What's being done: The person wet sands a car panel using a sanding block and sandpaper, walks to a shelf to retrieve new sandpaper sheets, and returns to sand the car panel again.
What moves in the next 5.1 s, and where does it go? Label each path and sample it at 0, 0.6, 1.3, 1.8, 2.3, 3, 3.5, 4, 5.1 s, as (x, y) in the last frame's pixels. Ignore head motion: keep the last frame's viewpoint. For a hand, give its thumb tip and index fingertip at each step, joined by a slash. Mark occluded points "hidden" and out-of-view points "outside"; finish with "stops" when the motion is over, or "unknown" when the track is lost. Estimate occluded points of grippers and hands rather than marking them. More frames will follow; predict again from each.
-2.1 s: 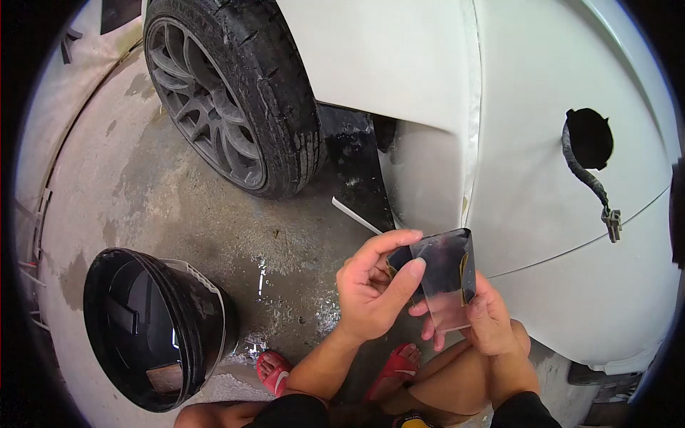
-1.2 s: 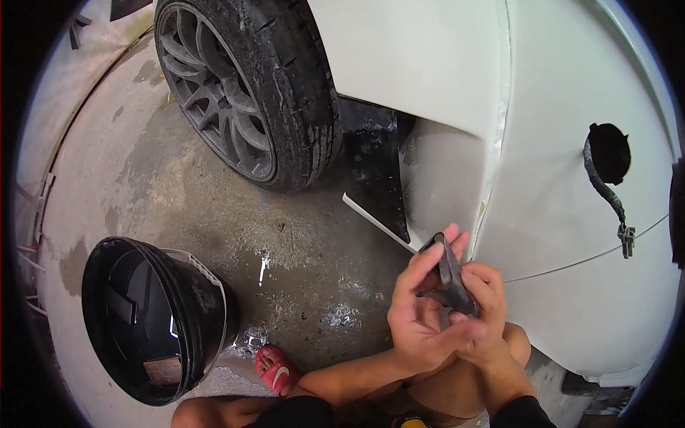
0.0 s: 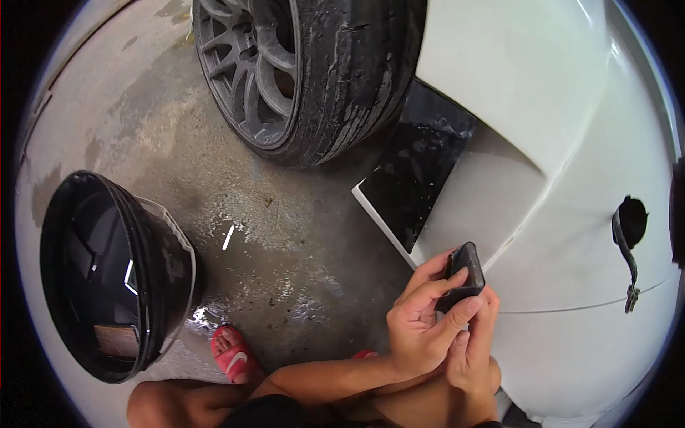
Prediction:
clear sanding block wrapped in black sandpaper: (461, 278) (421, 247) (398, 223) (393, 221) (402, 209) (403, 216) (412, 187) (414, 186) (421, 177)
left hand: (470, 308)/(464, 272) (439, 269)/(425, 242) (412, 232)/(416, 225) (407, 235)/(411, 233) (426, 224)/(422, 223) (410, 230)/(422, 227) (415, 202)/(424, 198) (419, 200)/(429, 191) (427, 192)/(437, 181)
right hand: (453, 334)/(470, 288) (404, 356)/(411, 337) (396, 339)/(404, 312) (391, 332)/(400, 309) (399, 344)/(403, 314) (426, 362)/(429, 330) (433, 366)/(436, 334) stops

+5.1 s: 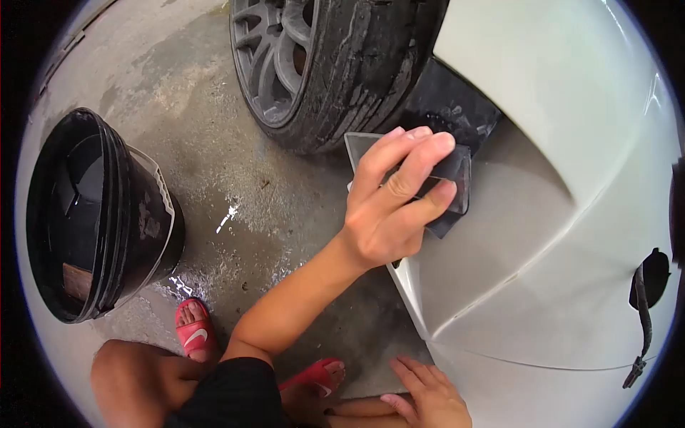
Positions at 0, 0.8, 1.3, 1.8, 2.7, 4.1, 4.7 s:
clear sanding block wrapped in black sandpaper: (422, 179) (430, 200) (442, 197) (413, 183) (428, 132) (421, 157) (428, 159)
left hand: (426, 199)/(441, 187) (436, 210)/(451, 194) (447, 215)/(458, 194) (425, 204)/(440, 192) (444, 191)/(449, 186) (447, 202)/(455, 197) (459, 195)/(470, 198)
right hand: (390, 397)/(400, 362) (386, 396)/(396, 362) (383, 394)/(393, 358) (383, 392)/(395, 357) (376, 392)/(386, 356) (369, 390)/(385, 357) (369, 391)/(381, 356)

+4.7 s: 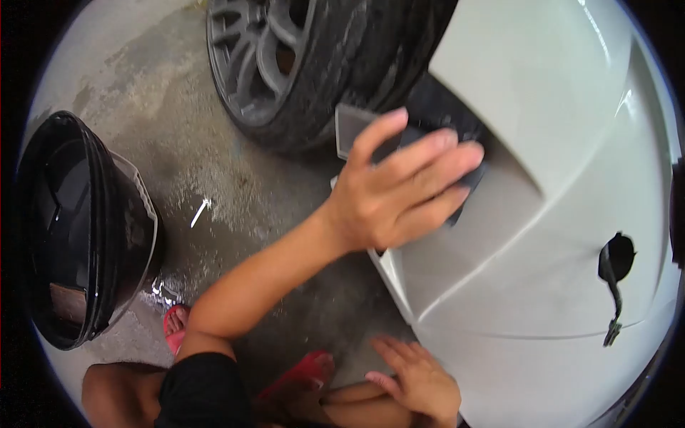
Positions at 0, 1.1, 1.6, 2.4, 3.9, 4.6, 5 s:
clear sanding block wrapped in black sandpaper: (417, 160) (389, 191) (406, 163) (411, 162) (392, 174) (412, 161) (354, 250)
left hand: (445, 191)/(456, 194) (408, 210)/(413, 209) (430, 194)/(433, 193) (436, 199)/(444, 191) (423, 211)/(428, 209) (436, 201)/(445, 197) (367, 271)/(375, 267)
right hand: (369, 376)/(375, 342) (363, 378)/(368, 345) (363, 374)/(368, 339) (365, 375)/(372, 343) (363, 372)/(370, 339) (363, 370)/(369, 338) (420, 308)/(430, 293)

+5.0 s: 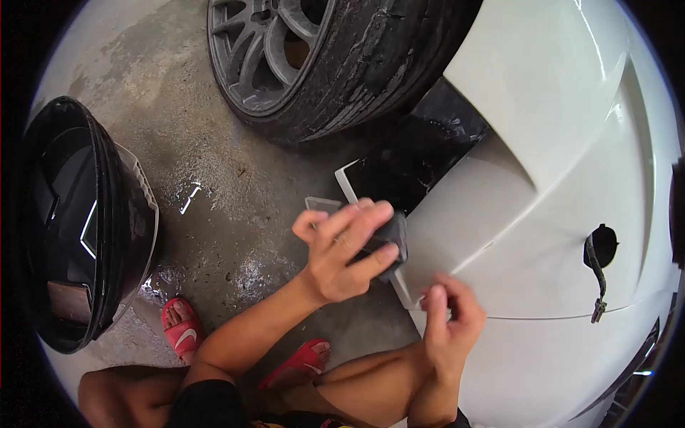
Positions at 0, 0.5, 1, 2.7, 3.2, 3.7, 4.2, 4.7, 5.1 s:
clear sanding block wrapped in black sandpaper: (369, 233) (352, 184) (342, 178) hidden (54, 209) hidden (330, 152) (349, 172) (401, 189)
left hand: (381, 253)/(390, 248) (367, 209)/(351, 191) (357, 202)/(339, 183) unknown
right hand: (426, 288)/(434, 275) (464, 153)/(455, 170) (434, 173)/(433, 193) unknown

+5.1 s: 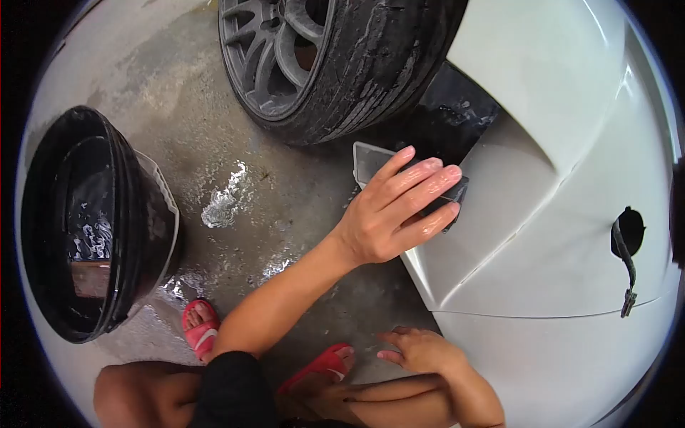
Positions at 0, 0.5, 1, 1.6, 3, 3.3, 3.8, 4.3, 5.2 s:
clear sanding block wrapped in black sandpaper: (417, 184) (414, 162) (419, 168) (416, 176) (420, 172) (418, 172) (420, 165) (432, 156) (422, 171)
left hand: (436, 206)/(447, 202) (439, 189)/(431, 190) (446, 198)/(435, 205) (443, 200)/(441, 201) (452, 183)/(445, 188) (452, 190)/(442, 196) (453, 183)/(438, 198) (461, 171)/(445, 188) (446, 197)/(437, 204)
right hand: (381, 355)/(385, 336) (394, 333)/(399, 311) (397, 334)/(401, 311) (397, 334)/(402, 310) (391, 330)/(396, 304) (390, 327)/(396, 301) (385, 331)/(390, 306) (385, 331)/(392, 305) (383, 325)/(388, 300)

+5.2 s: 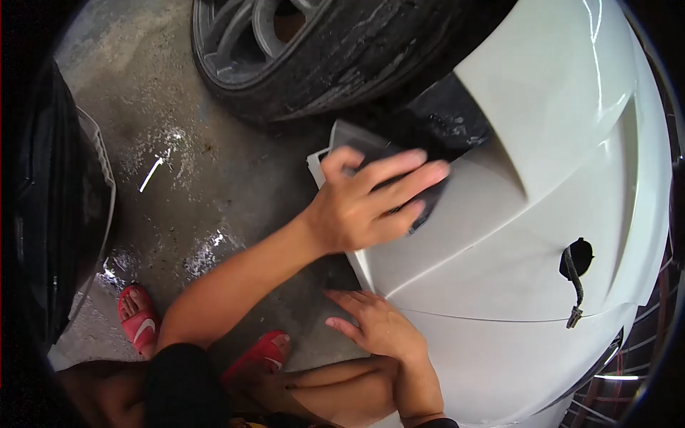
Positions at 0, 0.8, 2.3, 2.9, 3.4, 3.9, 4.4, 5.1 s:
clear sanding block wrapped in black sandpaper: (394, 173) (355, 331) (333, 312) (396, 276) (380, 261) (374, 260) (382, 259) (396, 251)
left hand: (414, 203)/(406, 209) (377, 240)/(412, 168) (338, 241)/(383, 208) (410, 311)/(378, 241) (380, 274)/(380, 231) (374, 280)/(369, 226) (375, 289)/(361, 201) (378, 272)/(385, 207)
right hand: (331, 321)/(334, 294) (347, 307)/(345, 280) (356, 322)/(330, 289) (394, 289)/(417, 267) (368, 286)/(393, 257) (356, 300)/(395, 256) (365, 301)/(408, 261) (371, 292)/(425, 258)

